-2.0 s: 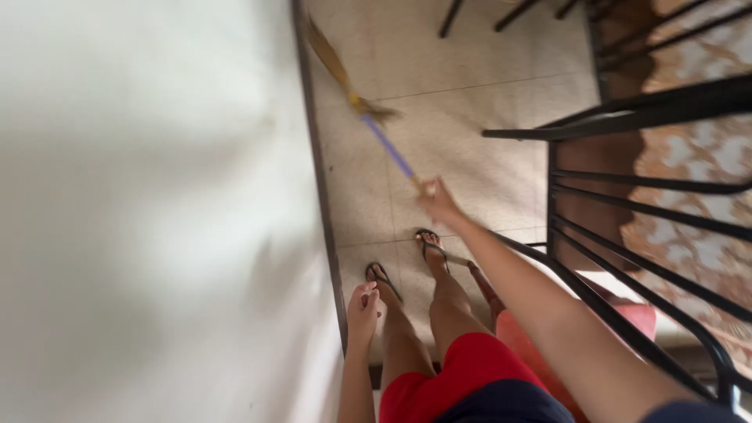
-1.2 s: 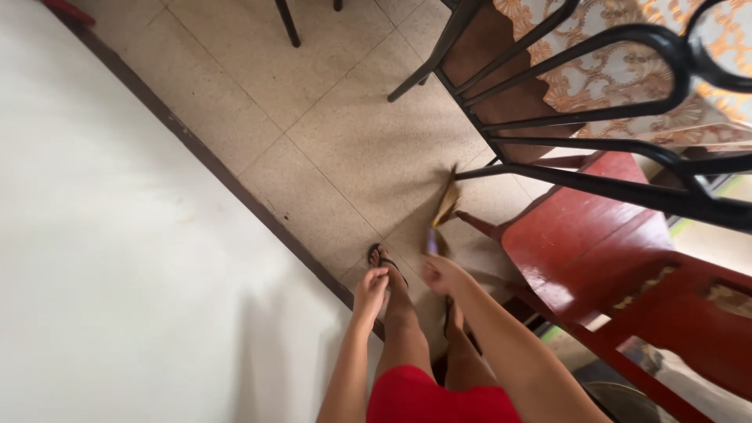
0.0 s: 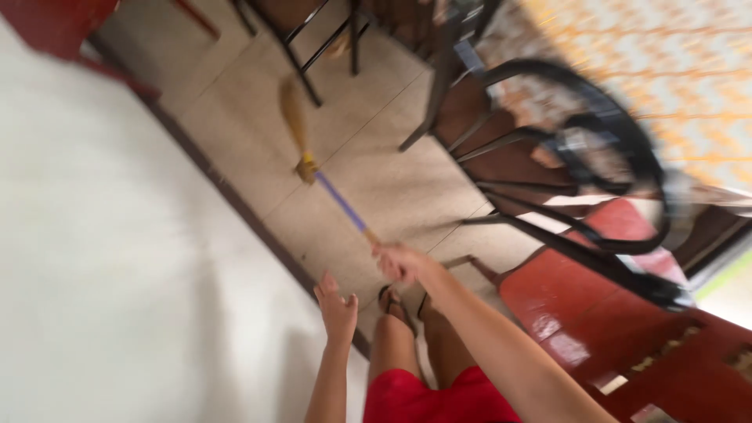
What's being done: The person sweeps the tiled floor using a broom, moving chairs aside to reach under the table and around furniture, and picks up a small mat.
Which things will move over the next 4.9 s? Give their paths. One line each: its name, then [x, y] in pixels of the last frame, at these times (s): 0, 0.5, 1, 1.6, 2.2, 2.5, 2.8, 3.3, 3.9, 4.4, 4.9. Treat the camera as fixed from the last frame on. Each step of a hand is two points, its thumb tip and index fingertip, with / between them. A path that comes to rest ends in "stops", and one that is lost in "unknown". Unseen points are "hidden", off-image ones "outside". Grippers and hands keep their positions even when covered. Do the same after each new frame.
broom with purple handle: [321, 179] [433, 233] [507, 315] [584, 348] [549, 338] [526, 357] [533, 397] outside [548, 290] [570, 337] [556, 313]
red wooden chair: [599, 329] [599, 329] [599, 329] [627, 336] [524, 392] outside [457, 416] outside stops
black metal chair with brown seat: [517, 159] [517, 159] [517, 159] [517, 159] [517, 159] [517, 159] [517, 159] [517, 159] [517, 159] [517, 159] [468, 175]
left hand: [352, 295]/[327, 271] [457, 251]/[459, 243] [541, 314]/[558, 306] [646, 353]/[631, 345] [598, 371]/[597, 373] [569, 393]/[567, 394] outside outside [522, 308]/[530, 309] [472, 146]/[498, 147] [448, 159]/[453, 191]
right hand: [373, 246]/[375, 255] [506, 294]/[493, 291] outside outside outside outside outside outside [517, 316]/[515, 313] [528, 347]/[526, 347] [539, 299]/[525, 295]

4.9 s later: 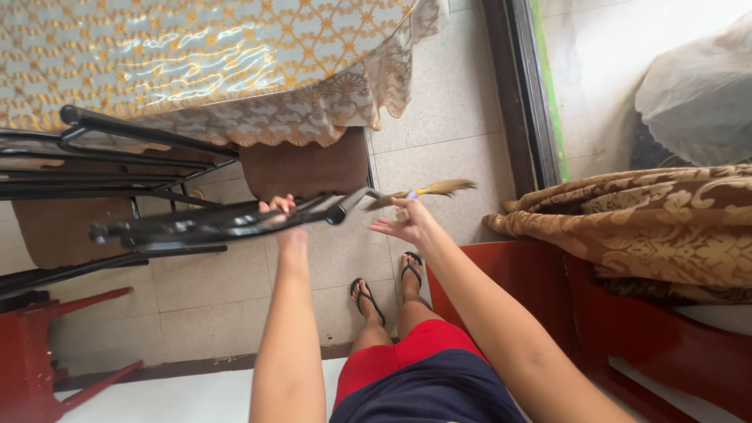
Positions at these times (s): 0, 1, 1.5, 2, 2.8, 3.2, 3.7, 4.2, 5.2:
broom with purple handle: [414, 195] [515, 221] [421, 240] [328, 196] [317, 167] [312, 156] [328, 157] [339, 191] [280, 279]
black metal chair with brown seat: [300, 188] [413, 190] [491, 145] [475, 162] stops
left hand: [258, 203]/[281, 213] [343, 222]/[349, 221] [428, 166]/[438, 170] [302, 217]/[311, 217] [297, 198]/[303, 199] [296, 194]/[302, 195] [300, 224]/[305, 221] [308, 266]/[312, 261] [267, 354]/[273, 348]
right hand: [393, 202]/[391, 207] [527, 233]/[514, 224] [423, 268]/[423, 274] [363, 234]/[356, 234] [332, 137]/[333, 132] [349, 203]/[348, 190] [341, 217]/[351, 197] [393, 241]/[396, 229] [315, 327]/[317, 333]

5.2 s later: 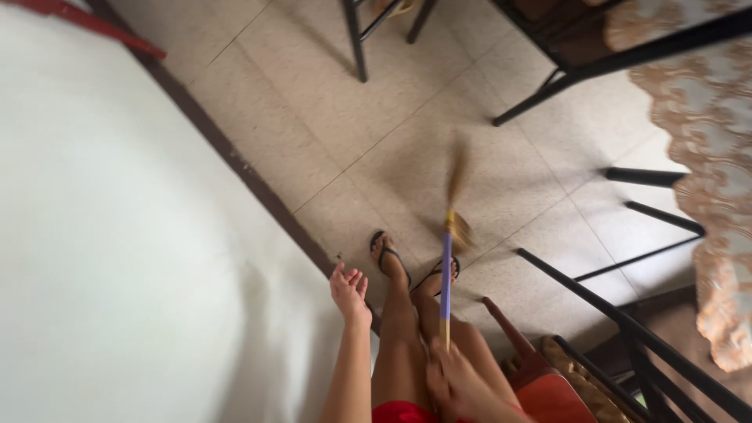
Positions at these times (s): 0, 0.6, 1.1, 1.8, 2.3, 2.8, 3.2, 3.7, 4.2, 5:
broom with purple handle: [448, 243] [328, 184] [379, 262] [309, 229] [277, 134] [297, 207] [291, 71] [349, 123] [318, 95] [605, 108]
left hand: [337, 272]/[341, 265] [307, 287]/[310, 283] [363, 297]/[355, 298] [360, 286]/[349, 288] [358, 276]/[349, 278] [357, 264]/[337, 275] [357, 253]/[335, 260] [359, 205]/[355, 200] [362, 158]/[368, 171] outside
right hand: [434, 338]/[429, 344] [404, 289]/[412, 320] [403, 241]/[405, 250] [404, 229]/[404, 243] [307, 109]/[308, 121] [412, 194]/[413, 213] [335, 82]/[357, 101] [469, 211]/[470, 228] [407, 211]/[410, 208] [705, 101]/[705, 93]

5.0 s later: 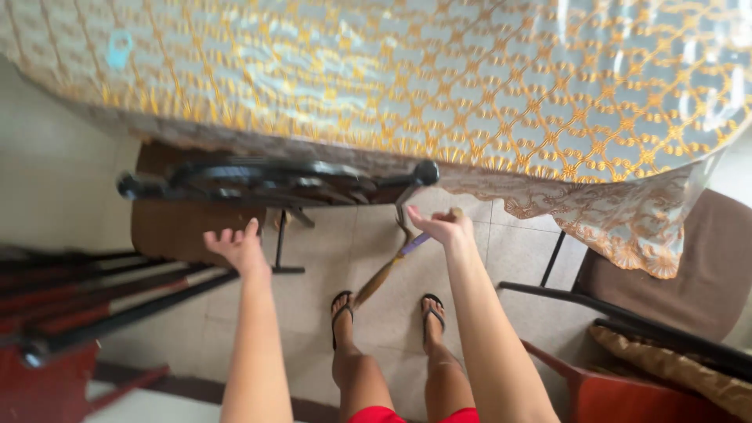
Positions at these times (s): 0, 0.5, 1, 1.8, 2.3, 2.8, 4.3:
broom with purple handle: [407, 249] [454, 242] [410, 248] [341, 256] [357, 222] [369, 198] [356, 248]
black metal chair with brown seat: [317, 182] [335, 211] [451, 290] [496, 302] stops
left hand: [256, 227]/[217, 227] [244, 223]/[231, 214] [360, 308]/[359, 301] [320, 257]/[325, 250] [325, 229]/[329, 227] [327, 251]/[330, 249] [273, 308]/[279, 304]
right hand: [446, 208]/[439, 210] [430, 247]/[425, 250] outside [324, 283]/[321, 297] [417, 199]/[420, 198] [359, 274]/[372, 258] [339, 303]/[346, 301]

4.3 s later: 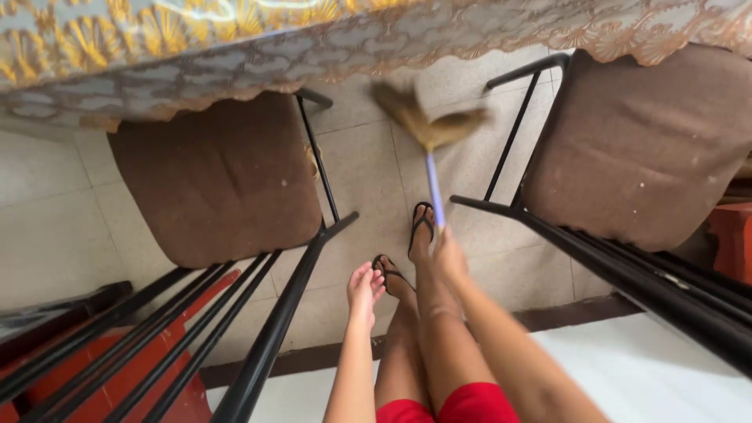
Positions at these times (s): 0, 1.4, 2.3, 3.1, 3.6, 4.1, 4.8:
broom with purple handle: [431, 167] [415, 94] [411, 175] [373, 232] [371, 306] [263, 377] [252, 390]
small beige sandal: [313, 157] [334, 164] [334, 284] [400, 360] [397, 404] [380, 422] outside
left hand: [369, 271]/[371, 264] [351, 175]/[341, 172] [351, 278]/[351, 272] [412, 348]/[407, 340] [408, 381]/[404, 375] [391, 398]/[386, 390] [375, 405]/[372, 398]
right hand: [440, 237]/[443, 231] [390, 156]/[398, 149] [469, 263]/[469, 245] [462, 279]/[456, 280] [371, 309]/[372, 321] [347, 364]/[345, 384] [285, 367]/[284, 371]

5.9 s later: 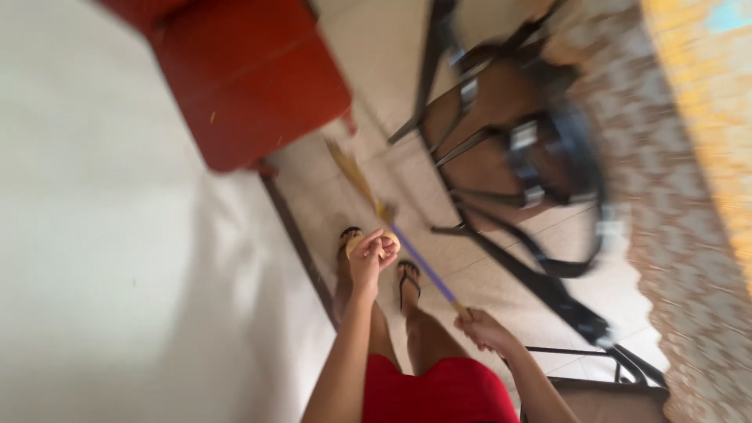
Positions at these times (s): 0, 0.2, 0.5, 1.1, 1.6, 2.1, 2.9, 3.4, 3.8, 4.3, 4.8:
broom with purple handle: [397, 233] [443, 278] [520, 328] [532, 288] [417, 422] [396, 232] [578, 209] [539, 198] [526, 166] [543, 149] [463, 155]
black metal chair with brown seat: [499, 147] [499, 147] [499, 147] [490, 159] [484, 291] [486, 324] stops
small beige sandal: [372, 246] [374, 188] [357, 100] [378, 107] [423, 201] [441, 261] [438, 120] [462, 137] [447, 141] [417, 135] [402, 135]
left hand: [377, 239]/[382, 231] [390, 186]/[394, 179] [380, 68]/[392, 89] [424, 61]/[423, 91] [473, 222]/[463, 233] [436, 286]/[426, 281] [438, 132]/[442, 133] [467, 143]/[466, 144] [451, 145]/[450, 146] [424, 140]/[423, 141] [411, 142]/[409, 144]
right hand: [457, 320]/[461, 324] [476, 343]/[490, 353] [505, 331]/[499, 323] [512, 284]/[510, 281] outside/[407, 410] [391, 238]/[391, 236] [496, 204]/[489, 206] [531, 193]/[533, 194] [485, 185]/[498, 190] [514, 170]/[516, 175] [406, 212]/[416, 221]

